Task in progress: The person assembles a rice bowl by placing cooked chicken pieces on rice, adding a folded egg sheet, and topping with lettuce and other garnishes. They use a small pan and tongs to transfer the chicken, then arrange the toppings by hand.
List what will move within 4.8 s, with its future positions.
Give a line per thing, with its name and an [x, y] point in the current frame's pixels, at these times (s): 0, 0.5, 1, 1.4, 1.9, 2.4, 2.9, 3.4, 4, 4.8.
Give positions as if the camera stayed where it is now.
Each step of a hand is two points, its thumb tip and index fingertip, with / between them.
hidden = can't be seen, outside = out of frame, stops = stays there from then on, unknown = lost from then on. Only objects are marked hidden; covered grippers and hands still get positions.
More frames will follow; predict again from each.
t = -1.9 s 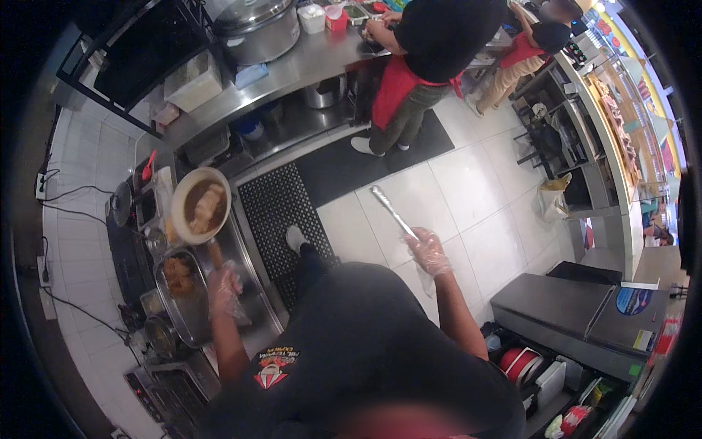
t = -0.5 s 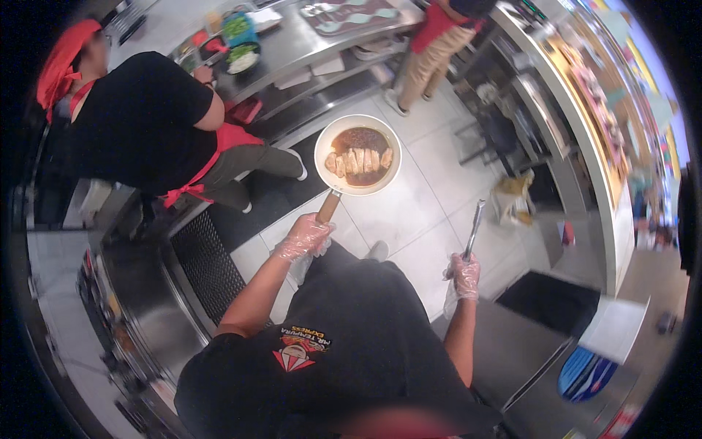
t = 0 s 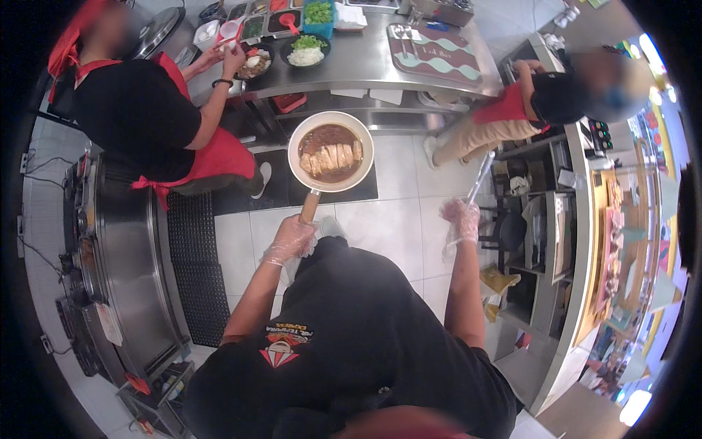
small cream frying pan with wooden handle: [330, 151] [290, 113] [278, 95] [292, 65] [300, 47] [294, 49] [284, 55] [283, 56] [287, 53] [292, 53]
metal tongs: [479, 181] [370, 62] [327, 55] [347, 31] [336, 40] [345, 35] [350, 61] [350, 63] [332, 44] [330, 50]
cooked chicken piece: [358, 149] [358, 149] [358, 149] [358, 149] [320, 42] [323, 30] [337, 61] [337, 62] hidden hidden
left hand: [319, 227]/[313, 233] [308, 178]/[303, 187] [310, 143]/[308, 154] [308, 115]/[303, 123] [307, 96]/[303, 104] [301, 98]/[297, 106] [290, 104]/[286, 112] [291, 104]/[286, 111] [294, 101]/[288, 108] [296, 102]/[292, 108]
right hand: [455, 197]/[455, 201] [357, 82]/[363, 85] [328, 71]/[334, 71] [353, 43]/[362, 44] [349, 49]/[360, 51] [357, 42]/[364, 43] [358, 66]/[365, 68] [357, 68]/[363, 71] [342, 50]/[350, 49] [340, 58]/[346, 58]

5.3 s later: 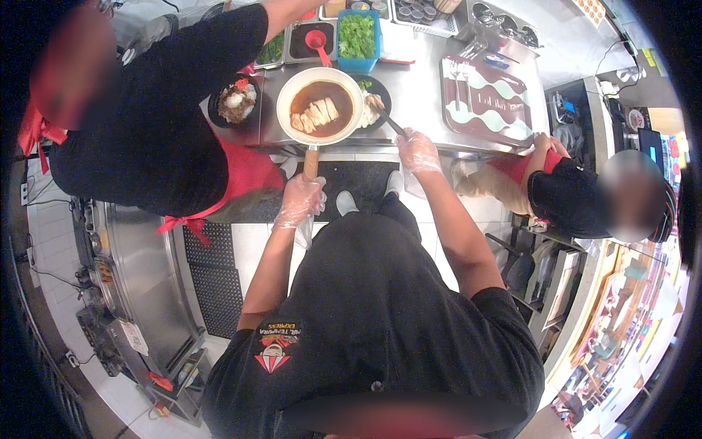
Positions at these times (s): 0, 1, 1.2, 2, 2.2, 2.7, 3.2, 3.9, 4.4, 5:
metal tongs: [392, 122] [362, 126] [356, 127] [389, 120] [393, 116] [348, 125] [370, 116] [388, 121] [338, 129] [356, 120]
cooked chicken piece: [331, 109] [332, 110] [332, 110] [373, 102] [373, 102] hidden hidden hidden hidden hidden
cooked chicken piece: hidden hidden hidden [318, 113] [318, 113] [325, 111] [345, 91] [372, 101] hidden hidden
cooked chicken piece: hidden hidden hidden hidden hidden hidden hidden [306, 121] [312, 116] [329, 100]

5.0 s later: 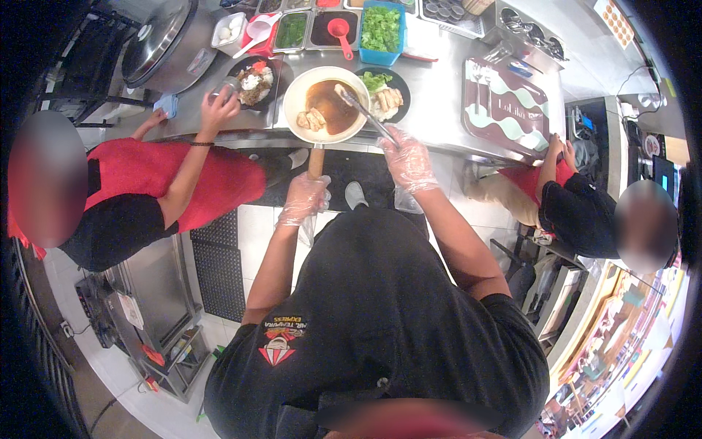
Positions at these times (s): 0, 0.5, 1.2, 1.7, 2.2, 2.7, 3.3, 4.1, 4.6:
small cream frying pan with wooden handle: [327, 105] [320, 107] [332, 105] [337, 103] [322, 108] [324, 109] [334, 104] [311, 113] [313, 111]
metal tongs: [370, 117] [397, 124] [374, 126] [353, 125] [390, 124] [388, 122] [342, 132] [379, 125] [381, 121]
cooked chicken piece: [343, 94] [383, 101] hidden hidden hidden hidden hidden hidden hidden
cooked chicken piece: hidden hidden [324, 116] [328, 113] [379, 102] [378, 102] hidden hidden hidden
cooked chicken piece: hidden hidden hidden hidden [311, 125] [311, 125] [321, 118] [367, 107] [370, 105]
right hand: [384, 140]/[388, 127] [402, 143]/[410, 135] [390, 151]/[395, 136] [367, 143]/[372, 131] [399, 145]/[407, 136] [399, 145]/[405, 137] [360, 155]/[367, 141] [391, 147]/[397, 135] [392, 142]/[399, 132]

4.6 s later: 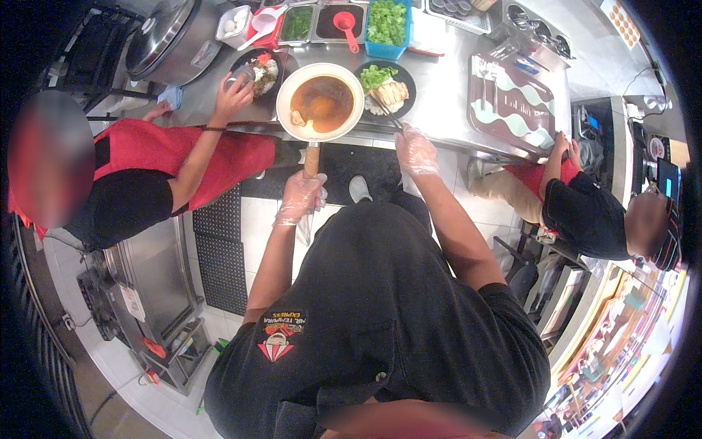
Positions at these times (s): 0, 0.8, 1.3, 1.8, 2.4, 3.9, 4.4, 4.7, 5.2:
small cream frying pan with wooden handle: [320, 102] [333, 97] [344, 95] [319, 107] [319, 112] [279, 276] [196, 324] [154, 310] [94, 264]
metal tongs: [388, 114] [350, 126] [344, 122] [399, 109] [384, 128] [335, 216] [210, 282] [178, 272] [135, 248]
cooked chicken piece: [297, 117] [297, 117] [319, 105] [378, 83] [372, 102] hidden hidden hidden hidden
left hand: [325, 174]/[319, 183] [333, 171]/[328, 177] [341, 168]/[334, 178] [324, 182]/[319, 188] [324, 187]/[319, 193] [336, 297]/[338, 303] [246, 331]/[255, 336] [197, 316]/[203, 319] [121, 271]/[125, 275]
right hand: [399, 135]/[406, 125] [370, 150]/[378, 134] [362, 141]/[363, 128] [408, 131]/[414, 118] [393, 142]/[401, 130] [367, 227]/[363, 215] [230, 286]/[228, 275] [189, 274]/[188, 267] [142, 249]/[137, 240]

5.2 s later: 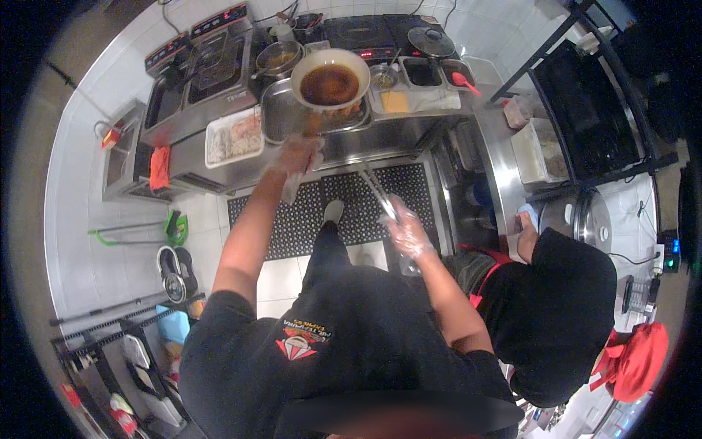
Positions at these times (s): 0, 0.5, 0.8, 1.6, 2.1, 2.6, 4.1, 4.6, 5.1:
small cream frying pan with wooden handle: [330, 81] [357, 25] [358, 28] [361, 26] [361, 26] [361, 26] [361, 26] hidden hidden
metal tongs: [378, 193] [309, 119] hidden hidden hidden hidden hidden hidden hidden
yellow cheese-like slice: [394, 102] [394, 102] [394, 102] [394, 102] [394, 102] [397, 97] [430, 359] outside outside
left hand: [319, 145]/[312, 153] [354, 64]/[349, 71] [360, 59]/[358, 65] [376, 212]/[397, 207] [348, 237]/[348, 232] [396, 116]/[400, 109] [431, 336]/[430, 332] [387, 429]/[387, 424] outside
right hand: [388, 218]/[392, 197] [307, 137]/[317, 125] [372, 193]/[383, 193] [337, 324]/[334, 321] [268, 357]/[267, 356] [322, 366]/[320, 364] [398, 365]/[405, 358] [380, 432]/[380, 428] outside

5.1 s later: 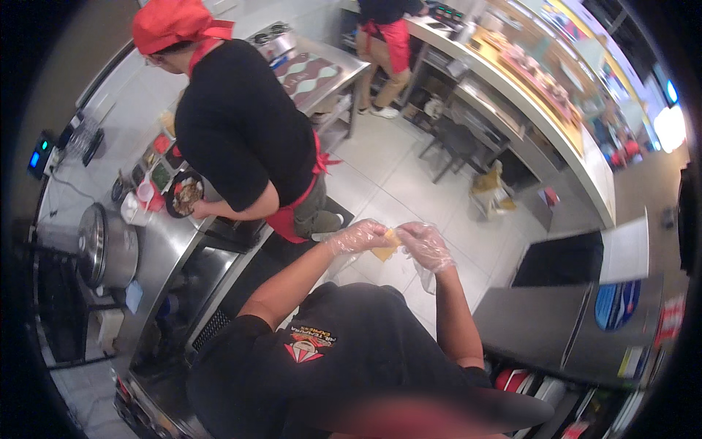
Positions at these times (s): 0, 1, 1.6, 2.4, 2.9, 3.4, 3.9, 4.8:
black bowl of rice and lettuce: hidden [225, 154] [236, 153] [190, 188] stops
yellow cheese-like slice: [386, 245] [246, 352] [196, 353] [124, 261] [123, 272] [122, 268] stops
red plastic scoop: hidden [181, 149] [181, 149] [181, 149] [180, 149] [183, 149] [179, 167] [184, 193]
left hand: [387, 245]/[385, 246] [251, 354]/[253, 350] [202, 360]/[206, 356] [139, 273]/[142, 270] [135, 284]/[139, 283] [134, 279]/[137, 278] [135, 274]/[139, 271] [129, 273]/[132, 270]
right hand: [401, 233]/[399, 233] [302, 256]/[308, 254] [255, 157]/[256, 162] [198, 158]/[205, 149] [197, 149]/[203, 148] [199, 148]/[205, 150] [203, 174]/[203, 179] [204, 206]/[207, 206]

